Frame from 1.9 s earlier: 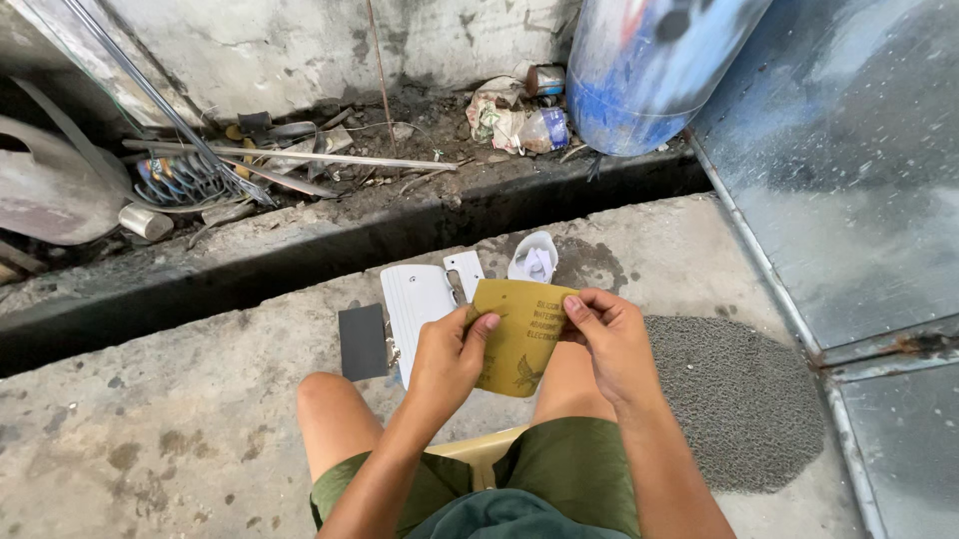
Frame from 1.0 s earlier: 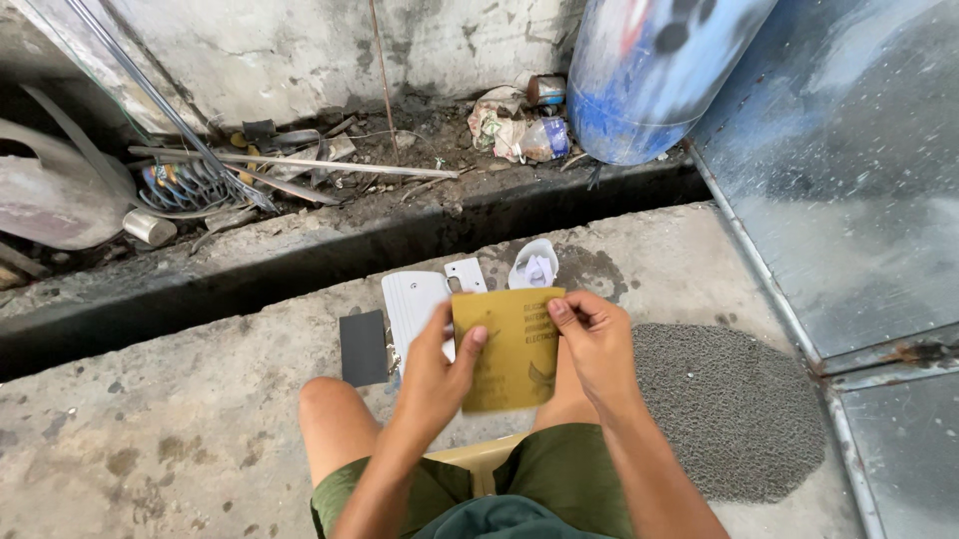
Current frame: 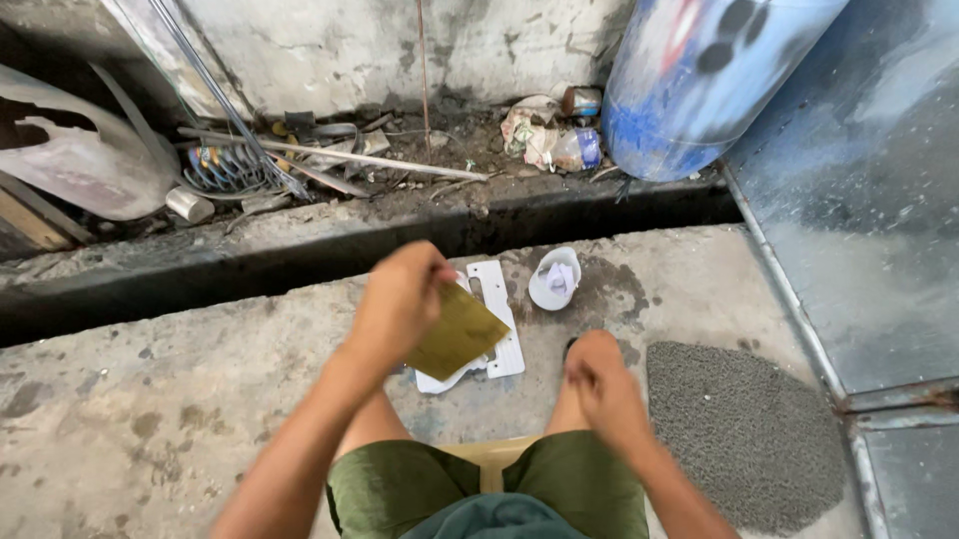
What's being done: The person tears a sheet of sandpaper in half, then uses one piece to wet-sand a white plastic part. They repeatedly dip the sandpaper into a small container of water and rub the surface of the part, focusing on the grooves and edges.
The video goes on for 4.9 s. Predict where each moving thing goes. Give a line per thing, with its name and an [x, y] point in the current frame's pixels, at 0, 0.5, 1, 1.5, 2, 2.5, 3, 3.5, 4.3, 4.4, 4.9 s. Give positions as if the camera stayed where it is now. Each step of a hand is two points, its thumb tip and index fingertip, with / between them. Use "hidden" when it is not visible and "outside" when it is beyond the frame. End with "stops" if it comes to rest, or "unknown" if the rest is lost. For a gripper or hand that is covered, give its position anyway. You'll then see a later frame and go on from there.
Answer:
sandpaper half, black with yellow backing: [454, 332] [424, 353] [510, 373] [535, 362] [563, 376] [577, 388] [559, 340] [523, 361] [598, 471] [597, 470] [570, 485]
sandpaper half, black with yellow backing: [454, 332] [424, 353] [510, 373] [514, 374] [518, 371] [475, 384] [516, 352] [507, 317] [486, 463] [484, 464] [488, 481]
left hand: [437, 270]/[443, 265] [373, 311]/[379, 298] [452, 329]/[461, 334] [548, 444]/[496, 318] [534, 457]/[498, 332] [425, 387]/[474, 377] [497, 378]/[519, 355] [532, 478]/[532, 427] [519, 433]/[504, 423] [515, 432]/[502, 422] [524, 435]/[525, 438]
right hand: [576, 374]/[568, 361] [549, 420]/[540, 412] [541, 375]/[537, 378] [560, 383]/[587, 322] [562, 374]/[576, 337] [587, 368]/[571, 356] [602, 349]/[569, 357] [577, 341]/[564, 333] [556, 412]/[570, 414] [553, 412]/[560, 413] [542, 432]/[542, 431]

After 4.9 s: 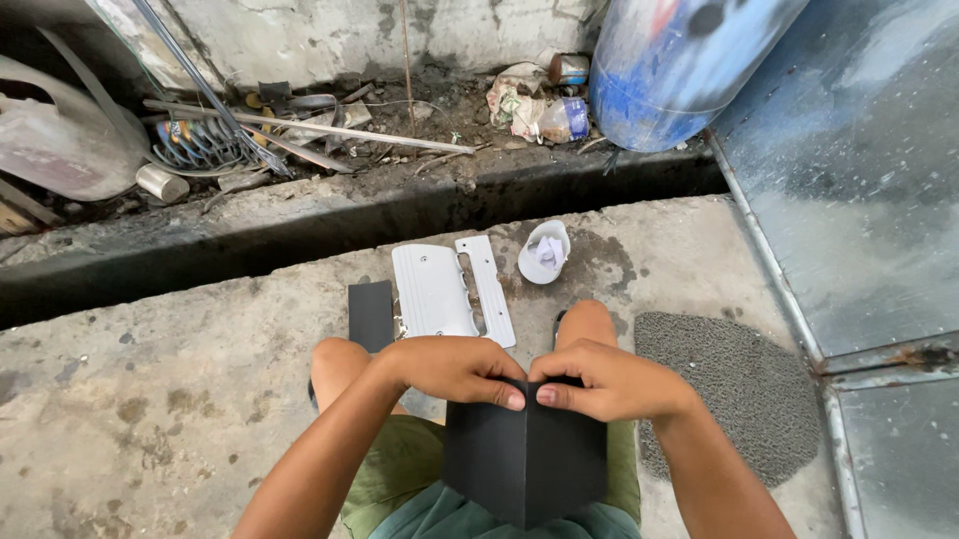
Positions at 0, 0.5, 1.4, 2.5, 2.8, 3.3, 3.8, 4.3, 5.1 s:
sandpaper half, black with yellow backing: [566, 452] [561, 473] [552, 480] [579, 442] [567, 411] [583, 333] [598, 338] [594, 322] [574, 333]
sandpaper half, black with yellow backing: [485, 452] [475, 474] [470, 481] [473, 441] [472, 408] [482, 342] [491, 338] [458, 301] [343, 317]
left hand: [520, 406]/[520, 410] [513, 414]/[517, 420] [521, 441]/[516, 431] [484, 408]/[485, 398] [480, 379]/[485, 367] [428, 339]/[452, 306] [454, 312]/[467, 309] [421, 295]/[425, 279] [324, 316]/[322, 316]
right hand: [538, 402]/[538, 402] [520, 405]/[523, 411] [535, 420]/[546, 426] [578, 390]/[583, 397] [587, 367]/[570, 332] [613, 346]/[603, 332] [626, 319]/[609, 312] [620, 319]/[606, 303] [588, 334]/[584, 326]

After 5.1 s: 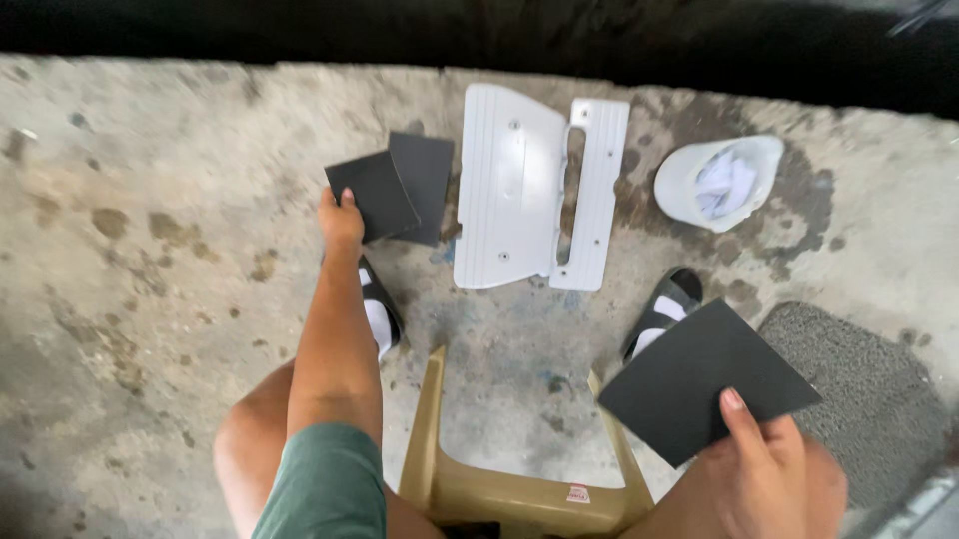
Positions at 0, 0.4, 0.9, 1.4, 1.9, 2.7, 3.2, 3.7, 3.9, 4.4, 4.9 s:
sandpaper half, black with yellow backing: [707, 382] [694, 412] [660, 176] [612, 153] [587, 159] [602, 154] [569, 183] [565, 189] [564, 190] [564, 189] [581, 215]
sandpaper half, black with yellow backing: [373, 196] [401, 196] stops
left hand: [348, 177]/[345, 172] [374, 192]/[321, 191] [559, 193]/[577, 168] [553, 151]/[575, 127] [558, 152]/[579, 127] [604, 181]/[517, 119] [599, 172]/[596, 156] [586, 160]/[596, 143] [586, 159]/[596, 144] [586, 157]/[596, 147] [608, 195]/[611, 188]
right hand: [732, 406]/[727, 376] [726, 426]/[728, 391] [705, 205]/[706, 185] [657, 206]/[716, 151] [568, 221]/[594, 160] [638, 190]/[641, 177] [601, 193]/[605, 176] [596, 203]/[597, 191] [594, 202]/[597, 191] [594, 202]/[596, 193] [621, 181]/[620, 167]

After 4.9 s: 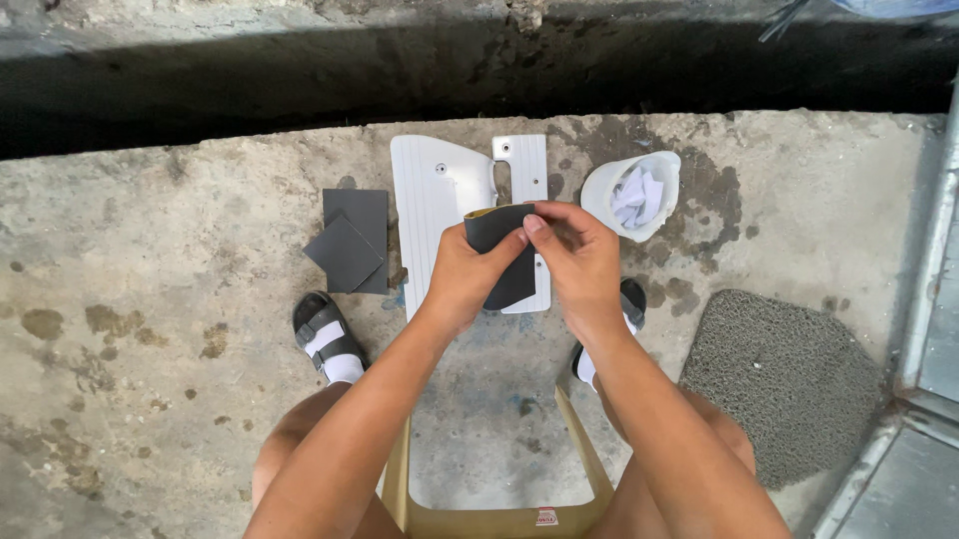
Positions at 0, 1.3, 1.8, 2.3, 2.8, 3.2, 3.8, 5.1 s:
sandpaper half, black with yellow backing: [505, 255] [525, 247] [524, 251] [525, 254] [525, 250] [531, 240] [530, 245] [544, 223]
left hand: [526, 233]/[529, 225] [513, 220]/[521, 211] [499, 213]/[510, 209] [500, 214]/[495, 223] [492, 214]/[490, 223] [501, 223]/[500, 220] [507, 229]/[501, 239] [519, 252]/[507, 261]
right hand: [534, 220]/[532, 206] [555, 210]/[554, 207] [552, 213]/[551, 210] [554, 212]/[554, 209] [552, 214]/[551, 210] [563, 205]/[564, 203] [563, 205]/[564, 203] [584, 190]/[585, 188]

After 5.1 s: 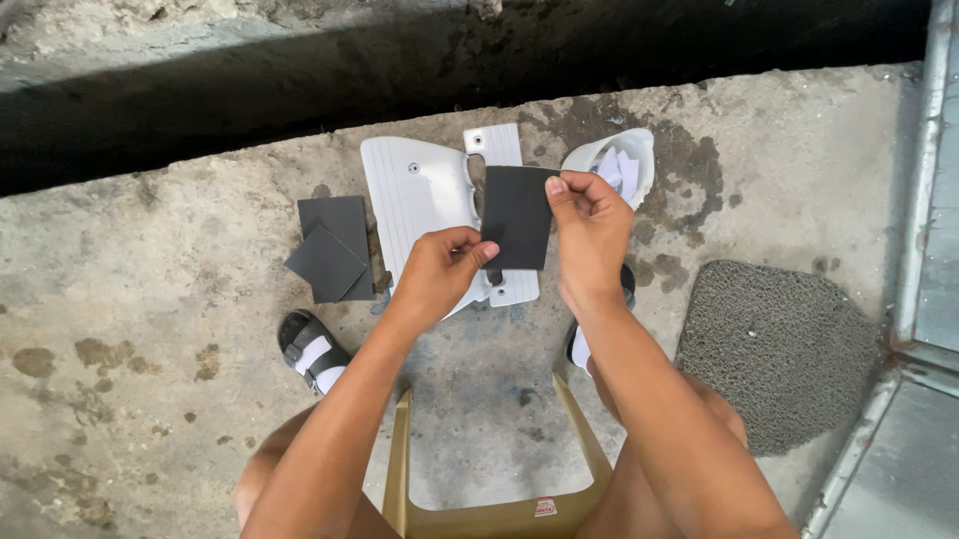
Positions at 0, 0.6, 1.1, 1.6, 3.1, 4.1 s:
sandpaper half, black with yellow backing: [517, 217] [583, 198] [579, 283] [483, 250] [412, 332] [449, 353]
sandpaper half, black with yellow backing: [325, 262] [325, 262] [323, 271] [587, 275] [735, 331] [735, 331]
larger black sandpaper sheet: [339, 241] [339, 241] [345, 249] [636, 248] [772, 343] [772, 343]
large white plastic cover: [421, 213] [421, 213] [421, 213] [421, 213] [420, 231] [256, 245]
left hand: [495, 249]/[485, 258] [334, 247]/[308, 261] [340, 264]/[309, 299] [594, 283]/[577, 263] [406, 328]/[403, 342] [431, 358]/[427, 345]
right hand: [553, 180]/[554, 177] [601, 200]/[614, 239] [600, 283]/[605, 308] [525, 258]/[521, 293] [472, 237]/[490, 233] [308, 219]/[322, 258]

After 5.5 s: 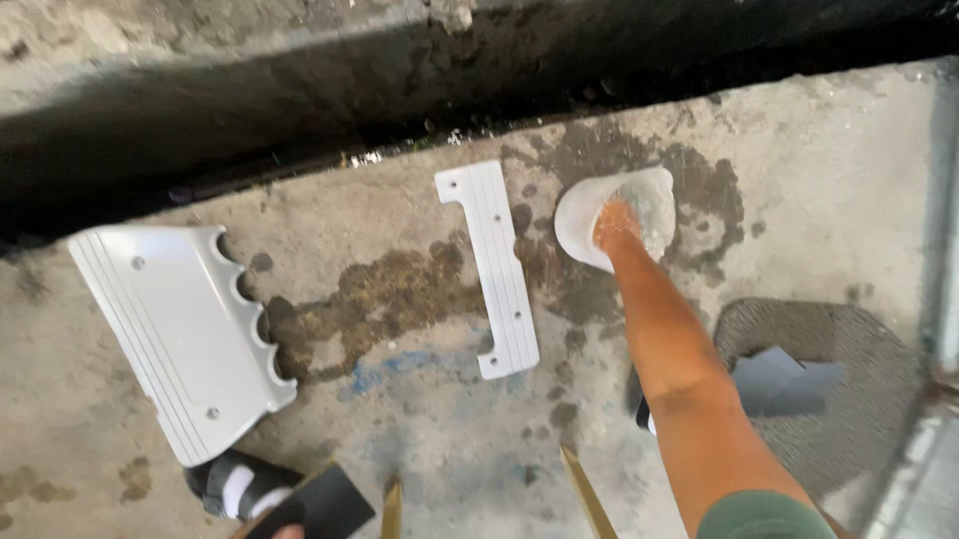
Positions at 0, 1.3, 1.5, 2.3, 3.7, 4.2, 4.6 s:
sandpaper half, black with yellow backing: hidden [335, 431] [326, 434] [446, 321] [531, 261] [497, 306] [498, 375]
white cloth rag: hidden [511, 146] [518, 191] [498, 374] [578, 267] [528, 350] [619, 226]
right hand: [595, 213]/[600, 182] [487, 73]/[492, 44] [527, 121]/[486, 122] [501, 312]/[479, 293] [574, 182]/[556, 193] [508, 279]/[514, 275] [600, 199]/[620, 177]

